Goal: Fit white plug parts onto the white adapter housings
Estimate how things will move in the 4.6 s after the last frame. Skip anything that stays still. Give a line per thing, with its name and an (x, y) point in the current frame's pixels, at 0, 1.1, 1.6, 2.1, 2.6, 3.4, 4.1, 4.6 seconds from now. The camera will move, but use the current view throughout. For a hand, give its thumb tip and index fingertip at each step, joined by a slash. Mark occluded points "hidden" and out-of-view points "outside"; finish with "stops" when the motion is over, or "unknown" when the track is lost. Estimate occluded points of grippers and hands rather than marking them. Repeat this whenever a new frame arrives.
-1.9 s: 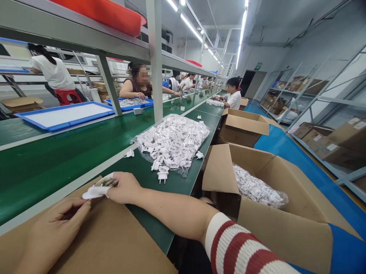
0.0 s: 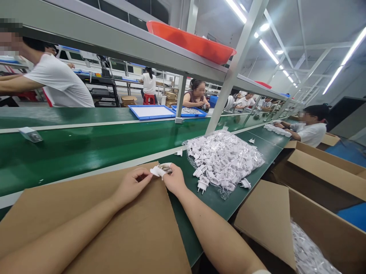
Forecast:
white two-pin plug part: (156, 171) (156, 171) (156, 169) (163, 164) (156, 170) (156, 170) (160, 165) (157, 171)
left hand: (154, 174)/(154, 177) (154, 174)/(154, 177) (156, 173)/(154, 174) (154, 173)/(152, 176) (155, 173)/(154, 174) (155, 173)/(152, 174) (155, 171)/(150, 173) (155, 164)/(149, 166)
right hand: (155, 171)/(157, 167) (155, 170)/(158, 167) (156, 169)/(158, 167) (161, 164)/(164, 163) (155, 170)/(158, 168) (156, 172)/(159, 168) (160, 168)/(162, 164) (162, 174)/(160, 170)

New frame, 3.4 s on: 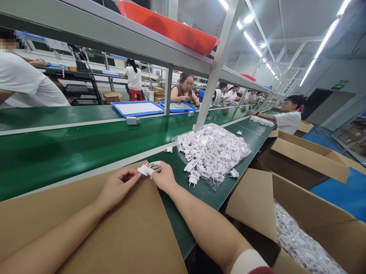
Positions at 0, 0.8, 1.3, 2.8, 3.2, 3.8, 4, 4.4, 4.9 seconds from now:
white two-pin plug part: (144, 170) (147, 165) (145, 171) (145, 177) (144, 176) (147, 172) (148, 171) (150, 167) (140, 178)
white adapter housing: hidden (192, 129) (192, 129) (192, 129) (169, 135) (161, 149) (157, 157) (144, 181) (138, 185)
left hand: (142, 174)/(140, 175) (142, 172)/(138, 174) (142, 164)/(137, 167) (164, 137)/(163, 134) (170, 137)/(165, 128) unknown
right hand: (143, 172)/(147, 168) (148, 168)/(150, 163) (150, 174)/(148, 170) (150, 179)/(145, 174) (150, 179)/(146, 173) unknown

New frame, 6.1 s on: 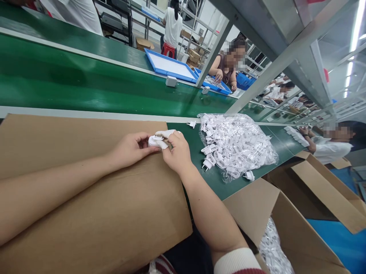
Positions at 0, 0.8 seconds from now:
left hand: (161, 146)/(158, 144) (159, 148)/(148, 150)

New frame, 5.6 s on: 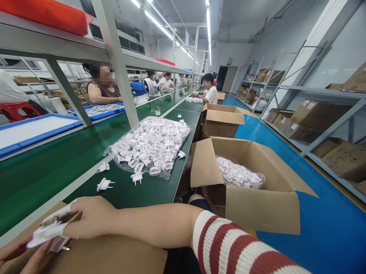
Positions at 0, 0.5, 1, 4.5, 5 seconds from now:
white two-pin plug part: (40, 237) (41, 239) (60, 223) (48, 238) (43, 243)
right hand: (59, 247)/(70, 229) (53, 246)/(68, 228) (62, 223)/(56, 216) (34, 257)/(44, 230) (31, 257)/(41, 232)

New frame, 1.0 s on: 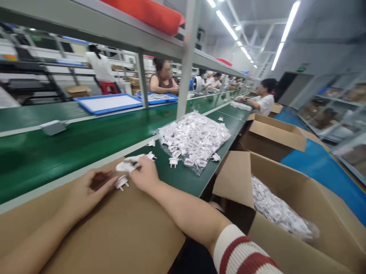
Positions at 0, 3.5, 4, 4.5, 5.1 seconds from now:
white two-pin plug part: (124, 167) (116, 173) (114, 175) (118, 176) (119, 181)
right hand: (125, 167)/(123, 161) (109, 180)/(115, 167) (109, 180)/(114, 167) (115, 180)/(119, 172) (123, 184)/(118, 177)

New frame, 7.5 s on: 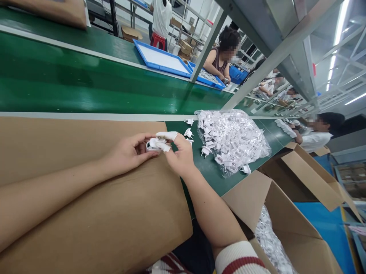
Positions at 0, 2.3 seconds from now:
white adapter housing: (152, 147) (119, 90)
left hand: (157, 151)/(158, 141) (159, 123)/(157, 103)
right hand: (163, 142)/(158, 135) (182, 133)/(188, 127)

